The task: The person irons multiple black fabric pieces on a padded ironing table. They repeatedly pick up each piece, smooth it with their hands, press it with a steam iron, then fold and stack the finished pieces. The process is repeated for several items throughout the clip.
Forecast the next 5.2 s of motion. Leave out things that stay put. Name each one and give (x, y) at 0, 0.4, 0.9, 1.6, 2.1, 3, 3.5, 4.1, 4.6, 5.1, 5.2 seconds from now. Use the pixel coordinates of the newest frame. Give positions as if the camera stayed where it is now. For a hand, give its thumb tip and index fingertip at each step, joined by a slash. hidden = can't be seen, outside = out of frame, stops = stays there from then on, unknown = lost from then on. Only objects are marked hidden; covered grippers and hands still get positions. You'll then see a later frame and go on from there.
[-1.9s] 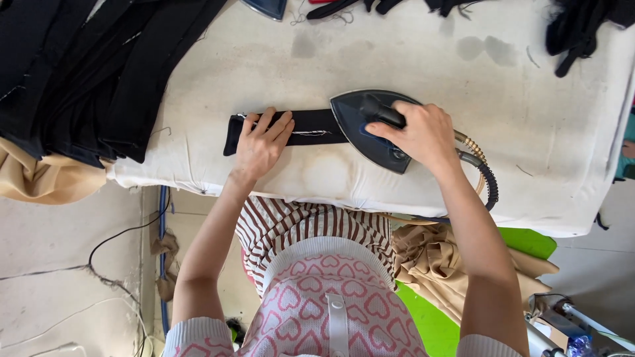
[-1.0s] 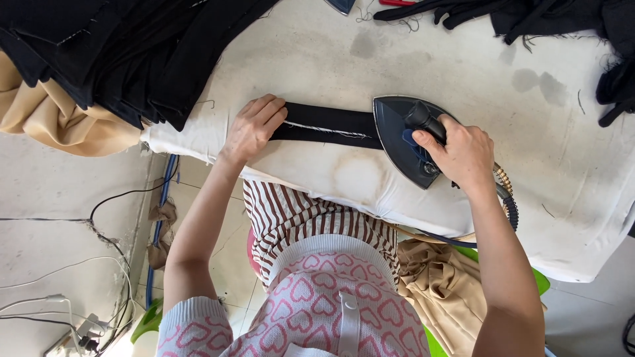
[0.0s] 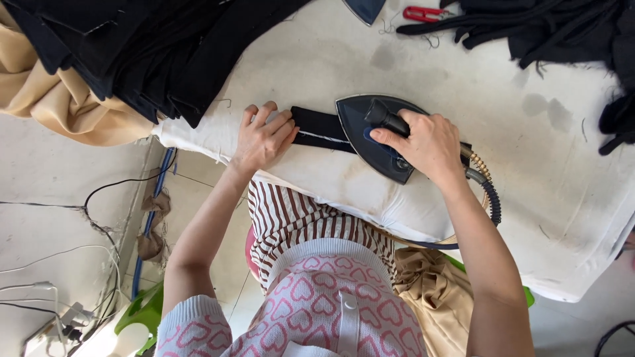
steam iron with black handle: (380, 134) (325, 114) (325, 117) (300, 119) (299, 119) (326, 128) (345, 133) (407, 142) (498, 158) (530, 144) (530, 143)
black fabric strip: (332, 132) (380, 146) stops
left hand: (297, 126)/(291, 125) (268, 150)/(269, 138) (197, 156)/(198, 142) (205, 160)/(209, 152) (210, 165)/(214, 157) (193, 211)/(197, 204) (235, 186)/(242, 180) (255, 184)/(263, 179) (289, 143)/(293, 133) (382, 134)/(384, 120) (391, 133)/(392, 127)
right hand: (373, 131)/(402, 135) (312, 114)/(344, 112) (310, 113)/(343, 107) (277, 117)/(309, 102) (272, 119)/(305, 97) (304, 107)/(342, 108) (332, 113)/(369, 116) (408, 121)/(431, 136) (518, 133)/(523, 159) (569, 109)/(555, 136) (569, 110)/(552, 137)

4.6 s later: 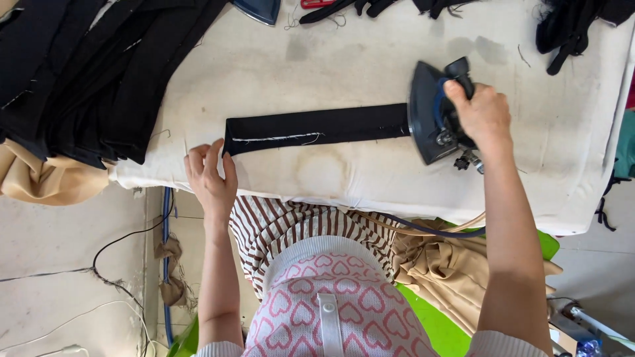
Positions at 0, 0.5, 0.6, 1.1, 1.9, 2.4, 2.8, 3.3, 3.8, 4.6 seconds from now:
steam iron with black handle: (440, 111) (472, 89) (471, 88) (472, 90) (472, 86) (465, 89) (467, 88) stops
black fabric strip: (322, 126) (315, 131) (312, 132) (246, 148) (24, 18) hidden hidden hidden hidden hidden
black fabric strip: hidden hidden hidden hidden hidden hidden hidden outside outside (329, 104)
left hand: (224, 153)/(223, 143) (322, 122)/(318, 107) (329, 118)/(327, 112) (276, 126)/(282, 114) outside (385, 46)/(396, 30) (432, 9)/(434, 4) outside outside (257, 125)/(251, 112)
right hand: (448, 81)/(465, 105) (493, 43)/(494, 74) (493, 44)/(490, 75) (496, 46)/(491, 79) (495, 44)/(502, 72) (493, 48)/(494, 73) (491, 46)/(494, 69) (496, 38)/(495, 69) (497, 37)/(500, 64) (496, 39)/(501, 65)

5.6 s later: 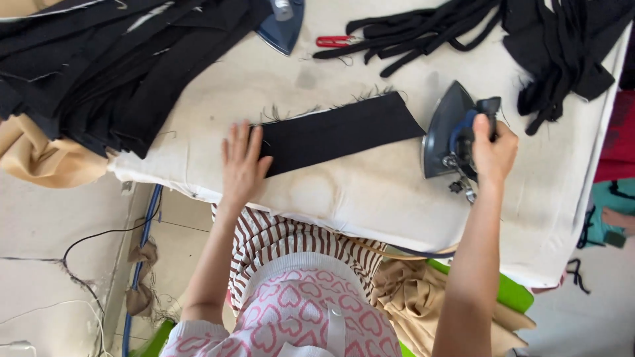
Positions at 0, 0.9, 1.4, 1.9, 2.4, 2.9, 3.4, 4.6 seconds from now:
steam iron with black handle: (455, 134) (447, 141) (399, 119) (381, 116) (314, 137) (259, 156) (225, 180) (432, 133)
left hand: (271, 156)/(259, 128) (201, 157)/(184, 138) (203, 158)/(188, 137) (169, 164)/(153, 146) (152, 176)/(127, 162) (130, 190)/(99, 179) (101, 205)/(65, 197) (230, 159)/(227, 157)
right hand: (478, 117)/(477, 130) (472, 153)/(467, 164) (401, 92)/(418, 113) (378, 100)/(399, 112) (304, 126)/(330, 126) (238, 148)/(267, 139) (199, 187)/(226, 158) (449, 93)/(464, 109)

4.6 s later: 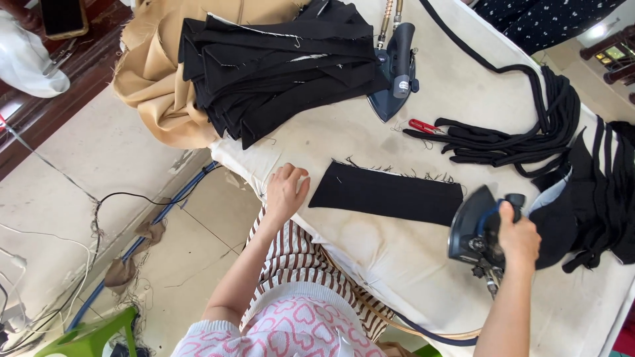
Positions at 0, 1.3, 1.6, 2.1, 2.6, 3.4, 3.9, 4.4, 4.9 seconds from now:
steam iron with black handle: (480, 230) (505, 237) stops
black fabric strip: (388, 194) (397, 211) (374, 269) (414, 259) (366, 207) (371, 195) (363, 191) stops
left hand: (307, 178)/(305, 176) (352, 223)/(354, 206) (346, 268)/(366, 241) (324, 243)/(327, 229) (318, 188)/(322, 174) (320, 170)/(316, 175) (356, 186)/(366, 176) (374, 199)/(379, 197) (375, 200)/(384, 195)
right hand: (508, 203)/(514, 222) (368, 225)/(362, 216) (407, 278)/(405, 269) (494, 268)/(499, 260) (430, 199)/(437, 190) (436, 208)/(436, 204) (432, 214)/(431, 207) stops

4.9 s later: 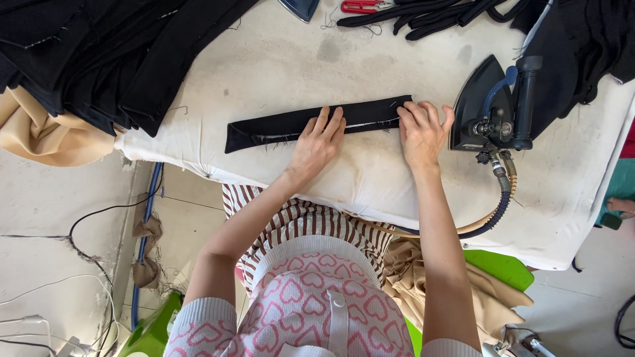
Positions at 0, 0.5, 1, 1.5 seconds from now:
left hand: (334, 129)/(342, 120) (330, 100)/(330, 105) (327, 122)/(333, 115) (345, 127)/(353, 114)

